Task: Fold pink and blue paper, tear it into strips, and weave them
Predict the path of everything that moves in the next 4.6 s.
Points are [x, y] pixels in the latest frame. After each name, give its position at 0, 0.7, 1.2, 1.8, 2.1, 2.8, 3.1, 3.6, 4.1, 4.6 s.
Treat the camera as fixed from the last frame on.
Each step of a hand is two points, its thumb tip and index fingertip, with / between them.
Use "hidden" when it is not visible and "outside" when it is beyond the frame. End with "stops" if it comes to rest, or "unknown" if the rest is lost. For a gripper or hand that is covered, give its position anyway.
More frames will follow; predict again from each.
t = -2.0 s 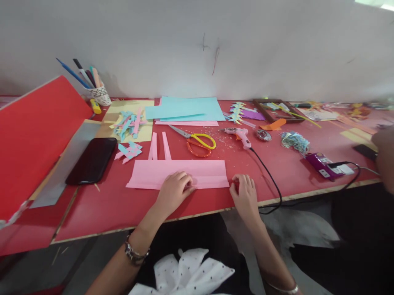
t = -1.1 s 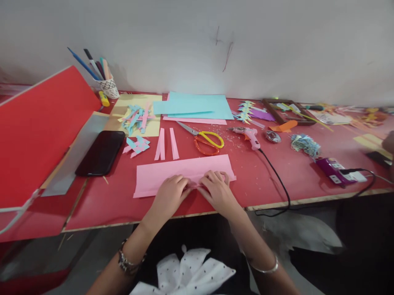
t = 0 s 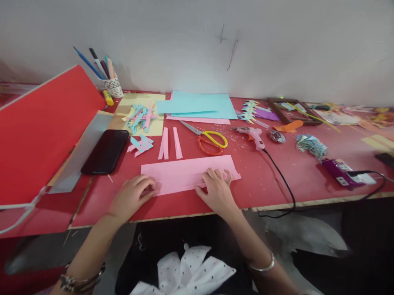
pink paper sheet: [188, 175] [188, 174] [189, 174] [191, 176] [190, 176] [191, 175] [188, 174] [184, 193] [167, 191] [162, 193]
left hand: [159, 189]/[150, 193] [159, 188]/[151, 192] [159, 188]/[150, 193] [161, 189]/[151, 191] [159, 189]/[151, 191] [174, 191]/[178, 182] [195, 184]/[196, 187] [199, 184]/[189, 189] [180, 178]/[170, 186] [184, 176]/[177, 184]
right hand: [198, 184]/[201, 185] [200, 185]/[200, 185] [227, 179]/[226, 179] [229, 182]/[233, 182] [227, 182]/[232, 182] [224, 191]/[219, 182] [206, 183]/[205, 186] [215, 179]/[212, 187] [231, 166]/[227, 168] [191, 179]/[201, 188]

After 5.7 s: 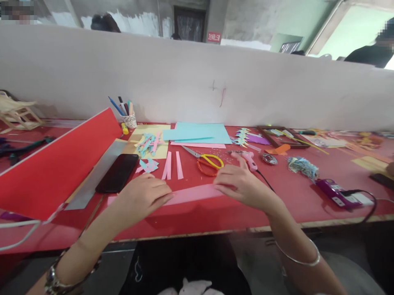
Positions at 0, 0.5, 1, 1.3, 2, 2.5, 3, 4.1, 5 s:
pink paper sheet: [175, 197] [180, 208] [161, 193] [182, 201] [186, 201] [185, 201] [184, 203] [194, 167] [207, 205]
left hand: [176, 193]/[166, 201] [181, 197]/[169, 207] [156, 190]/[155, 199] [176, 211]/[182, 211] [161, 212]/[153, 220] [141, 216]/[141, 217] [144, 219]/[147, 216] [198, 163]/[215, 178] [187, 160]/[184, 168]
right hand: [214, 186]/[217, 193] [200, 189]/[201, 199] [246, 176]/[243, 183] [200, 212]/[199, 211] [204, 206]/[208, 211] [232, 200]/[234, 207] [221, 209]/[217, 204] [197, 161]/[196, 157] [194, 170]/[192, 167]

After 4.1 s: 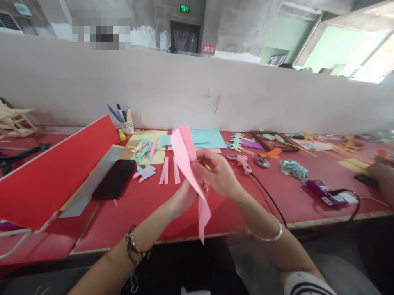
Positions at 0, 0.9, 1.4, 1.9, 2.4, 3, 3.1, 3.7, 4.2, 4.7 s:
pink paper sheet: [191, 170] [204, 209] [213, 212] [205, 213] [202, 216] [202, 217] [202, 217] [202, 217] [211, 215] [206, 216]
left hand: [195, 166]/[211, 181] [184, 165]/[181, 172] [191, 170]/[190, 177] [190, 170]/[191, 173] [192, 172]/[186, 180] [192, 173]/[190, 180] [192, 173]/[190, 180] [191, 172]/[187, 180] [192, 173]/[186, 181] [191, 175]/[184, 182]
right hand: [194, 164]/[193, 160] [191, 174]/[189, 171] [192, 172]/[194, 173] [197, 170]/[200, 175] [193, 173]/[198, 179] [193, 172]/[197, 179] [193, 173]/[197, 179] [192, 173]/[197, 179] [196, 170]/[199, 177] [190, 178]/[198, 182]

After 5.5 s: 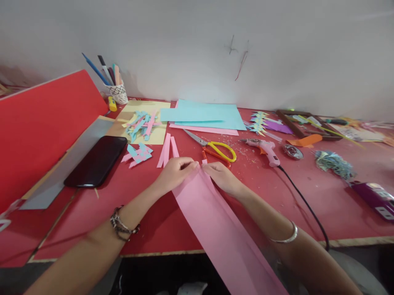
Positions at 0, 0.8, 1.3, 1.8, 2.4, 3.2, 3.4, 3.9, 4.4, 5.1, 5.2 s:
pink paper sheet: [219, 228] [224, 226] [204, 214] [212, 209] stops
left hand: [198, 163]/[184, 172] [192, 163]/[180, 171] [160, 179]/[155, 188] [165, 202]/[169, 195] [167, 209]/[179, 199] [167, 208]/[180, 200] [166, 209]/[180, 199] [167, 209]/[179, 200] [166, 209]/[179, 200] [169, 209]/[179, 199] [170, 209]/[179, 199]
right hand: [200, 164]/[211, 176] [201, 170]/[213, 176] [218, 195]/[207, 195] [187, 191]/[188, 186] [178, 187]/[182, 185] [180, 184]/[187, 186] [183, 183]/[188, 186] [187, 183]/[195, 186] [190, 185]/[199, 186] [196, 183]/[201, 185] [196, 181]/[201, 184]

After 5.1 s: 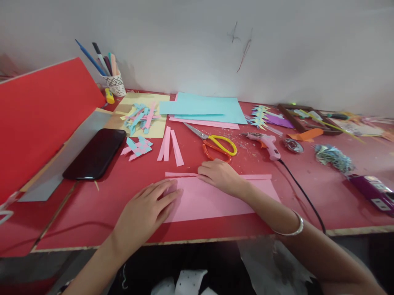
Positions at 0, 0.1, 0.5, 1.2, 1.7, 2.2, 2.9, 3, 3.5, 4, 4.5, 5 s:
long thin pink paper strip: [217, 176] [217, 175] [211, 178] [207, 180] [206, 179] [205, 175] [209, 174] [210, 175] [208, 177] [208, 177] [208, 171] [209, 170]
left hand: [171, 201]/[180, 192] [171, 201]/[180, 192] [165, 202]/[176, 193] [183, 204]/[199, 194] [186, 204]/[198, 194] [185, 204]/[198, 194] [187, 205]/[199, 195] [186, 205]/[199, 195] [184, 204]/[198, 196] [184, 205]/[198, 195] [184, 206]/[198, 196] [181, 207]/[197, 196]
right hand: [197, 176]/[202, 178] [198, 174]/[202, 177] [200, 179]/[205, 181] [198, 180]/[200, 183] [197, 182]/[205, 182] [200, 177]/[205, 176] [209, 176]/[214, 177] [210, 179]/[216, 178] [217, 178]/[221, 181] [223, 180]/[229, 183] [224, 177]/[230, 182] [226, 177]/[234, 183]

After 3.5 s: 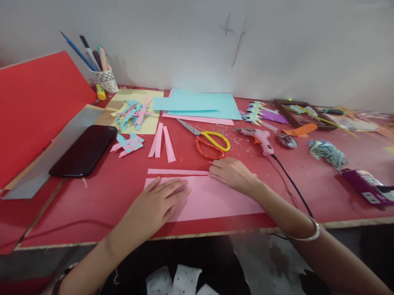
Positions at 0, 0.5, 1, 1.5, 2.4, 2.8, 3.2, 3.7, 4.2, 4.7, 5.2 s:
pink paper sheet: [202, 197] [202, 198] [201, 198] [200, 199] [197, 199] [197, 198] [197, 198] [194, 199] stops
long thin pink paper strip: [201, 173] [200, 173] [200, 167] [200, 166] [199, 165] [197, 167] [196, 165] [195, 166] [195, 165] [196, 164] [198, 157]
left hand: [174, 200]/[189, 191] [174, 201]/[189, 191] [174, 201]/[189, 192] [171, 202]/[188, 192] [168, 202]/[183, 192] [167, 203]/[183, 192] [168, 202]/[184, 192] [165, 204]/[180, 192] stops
right hand: [209, 173]/[213, 176] [214, 175]/[221, 178] [216, 172]/[222, 177] [218, 172]/[226, 178] [219, 173]/[228, 178] [221, 171]/[229, 178] [224, 172]/[235, 177] [228, 174]/[239, 178] [227, 170]/[234, 177] [230, 170]/[238, 176] [233, 169]/[243, 175]

